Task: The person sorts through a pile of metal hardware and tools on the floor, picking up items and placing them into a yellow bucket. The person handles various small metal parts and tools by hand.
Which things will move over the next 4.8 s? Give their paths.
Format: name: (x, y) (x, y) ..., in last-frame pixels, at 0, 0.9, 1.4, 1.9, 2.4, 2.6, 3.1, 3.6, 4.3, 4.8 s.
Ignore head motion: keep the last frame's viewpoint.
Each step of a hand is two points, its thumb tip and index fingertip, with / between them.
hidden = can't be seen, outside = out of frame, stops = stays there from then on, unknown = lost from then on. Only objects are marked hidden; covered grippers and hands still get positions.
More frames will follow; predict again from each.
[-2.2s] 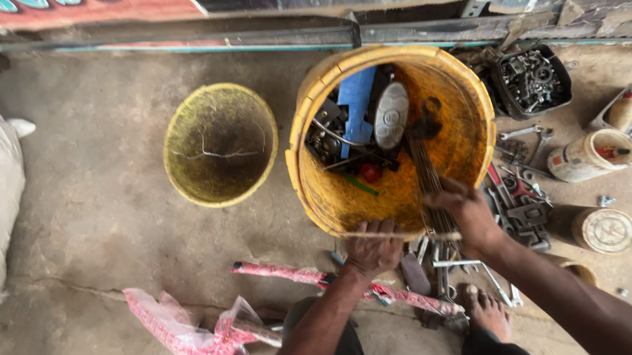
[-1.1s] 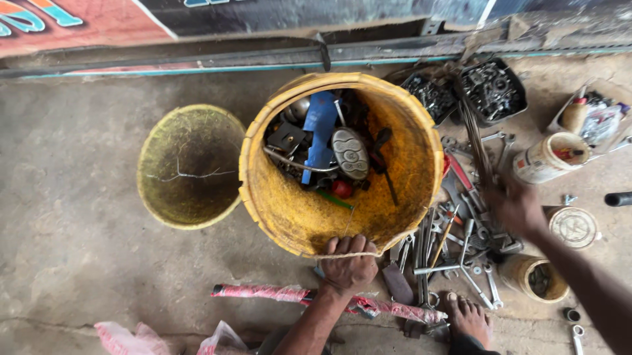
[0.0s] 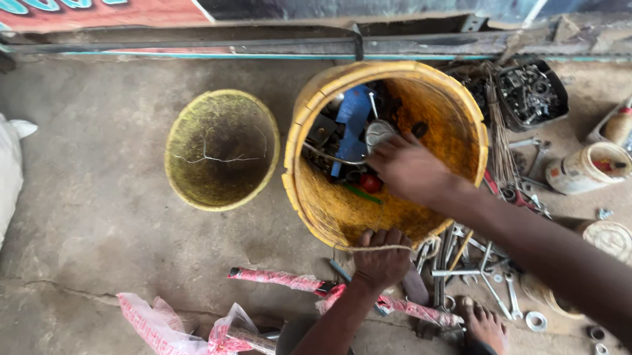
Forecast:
large yellow bucket: (385, 155) (391, 158) (387, 158) (382, 157) (375, 154) (379, 144) (393, 158) (394, 156) (385, 156) (398, 156)
flat blue plate: (353, 123) (492, 321) (470, 301) stops
oval grey tin: (380, 135) (380, 135) (374, 175) (470, 264) (504, 273) stops
red brake lever: hidden hidden hidden hidden hidden hidden hidden hidden (365, 164) (391, 173)
left hand: (405, 246)/(400, 248) (409, 251)/(401, 255) (406, 249)/(400, 249) (403, 247)/(398, 247) (396, 264)/(395, 243) (329, 267)/(336, 268) (342, 216)/(306, 191) (336, 218)/(315, 200) (327, 218)/(314, 208) (336, 219)/(312, 197)
right hand: (384, 175)/(375, 163) (474, 280)/(468, 264) (387, 190)/(380, 173) (472, 235)/(465, 228) (458, 151)/(462, 132) (465, 146)/(464, 134) (467, 158)/(473, 146) (376, 181)/(370, 154) (379, 195)/(376, 197) (404, 218)/(390, 209)

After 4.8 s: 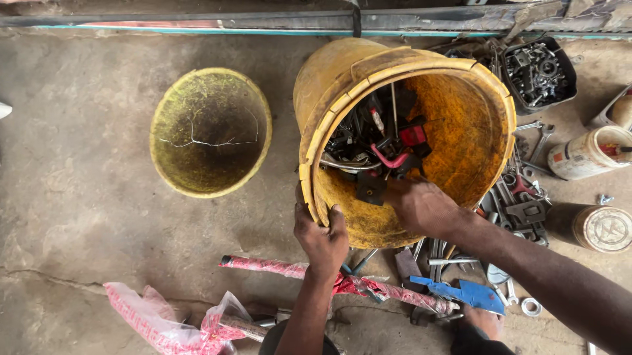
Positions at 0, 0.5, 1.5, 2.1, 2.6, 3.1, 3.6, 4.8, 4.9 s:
large yellow bucket: (400, 143) (402, 143) (415, 133) (410, 134) (414, 137) (413, 137) (414, 136) (419, 136) (419, 136)
left hand: (333, 207)/(309, 183) (330, 207)/(303, 180) (331, 184)/(308, 154) (326, 177)/(307, 145) (330, 185)/(314, 152) (328, 185)/(315, 154) (331, 186)/(316, 152) (336, 186)/(317, 152) (336, 185)/(315, 150)
right hand: (402, 207)/(387, 198) (356, 188)/(355, 183) (392, 213)/(383, 178) (390, 207)/(374, 179) (344, 107)/(350, 76) (357, 174)/(347, 161) (390, 207)/(373, 182) (352, 124)/(353, 97) (343, 113)/(342, 91)

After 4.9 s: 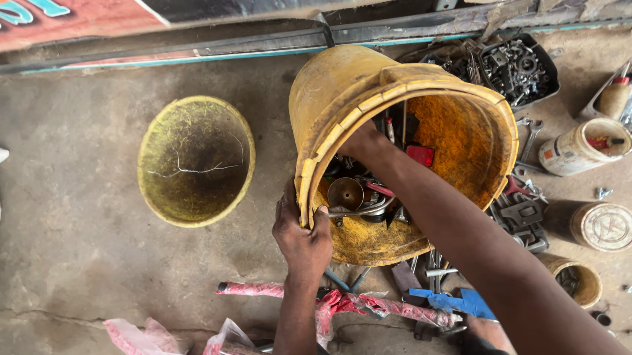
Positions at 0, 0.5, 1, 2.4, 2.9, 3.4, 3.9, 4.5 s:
large yellow bucket: (398, 153) (381, 153) (398, 151) (400, 150) (396, 150) (403, 153) (399, 159) (395, 149)
orange reflector: hidden (324, 149) hidden (335, 174) stops
left hand: (320, 209)/(296, 177) (304, 203)/(291, 181) (319, 207)/(295, 173) (321, 203)/(300, 168) (316, 206)/(300, 175) (322, 208)/(302, 176) (314, 204)/(295, 175) (317, 205)/(295, 177)
right hand: (325, 132)/(322, 110) (367, 184)/(373, 184) (342, 147)/(338, 142) (369, 174)/(368, 164) (361, 97)/(365, 80) (368, 108)/(372, 92) (354, 191)/(346, 168) (327, 124)/(326, 105)

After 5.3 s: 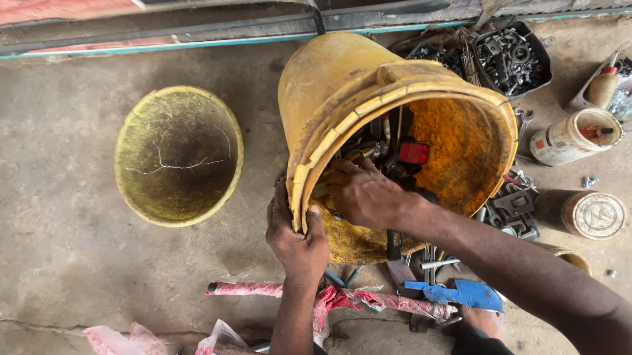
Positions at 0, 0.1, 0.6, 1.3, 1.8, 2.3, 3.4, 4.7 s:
large yellow bucket: (392, 145) (393, 146) (391, 151) (392, 147) (393, 146) (395, 140) (364, 155) (343, 163)
left hand: (311, 208)/(281, 180) (312, 209)/(282, 181) (309, 214)/(283, 184) (305, 207)/(284, 175) (305, 207)/(283, 174) (305, 208)/(282, 176) (290, 219)/(269, 208) (269, 190)/(236, 165)
right hand: (333, 204)/(319, 196) (335, 203)/(329, 199) (301, 171)/(300, 156) (329, 211)/(326, 203) (334, 188)/(333, 184) (329, 180)/(318, 162) (433, 181)/(434, 169) (415, 112)/(417, 89)

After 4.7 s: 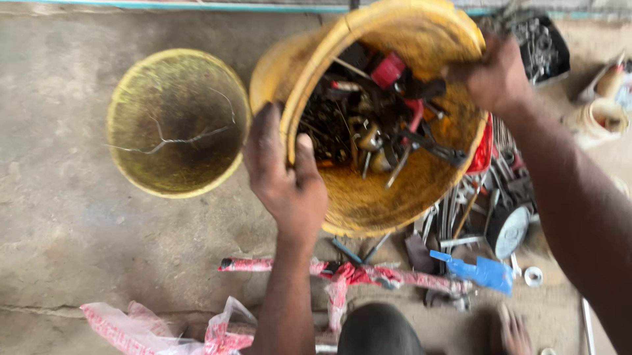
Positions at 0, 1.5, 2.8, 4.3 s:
large yellow bucket: (373, 116) (389, 146) (396, 136) (399, 124)
left hand: (302, 136)/(272, 103) (338, 135)/(308, 101) (366, 138)/(342, 103) (365, 154)/(357, 117)
right hand: (444, 69)/(447, 45) (464, 154)/(486, 156) (332, 206)/(316, 177) (342, 136)/(342, 115)

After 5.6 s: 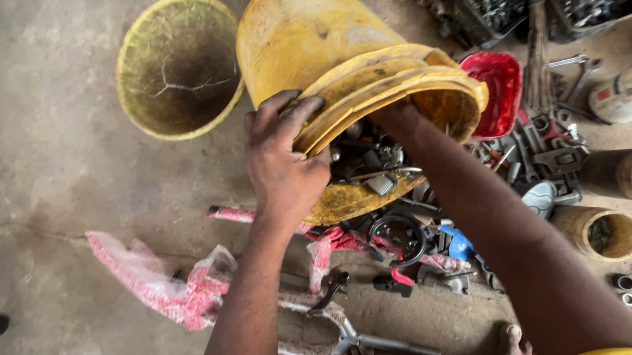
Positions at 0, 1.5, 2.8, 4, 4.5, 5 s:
large yellow bucket: (354, 89) (317, 130) (322, 142) stops
black brake caliper: hidden (399, 225) (353, 255) (339, 243) (346, 237) (348, 245)
left hand: (320, 142)/(318, 99) (300, 198)/(277, 159) (331, 252)/(331, 219) (304, 240)/(302, 214) (308, 234)/(304, 210) (311, 245)/(303, 222)
right hand: (354, 93)/(351, 73) (403, 199)/(391, 195) (404, 268)/(369, 240) (372, 274)/(356, 234) (380, 249)/(360, 221) (383, 241)/(370, 228)

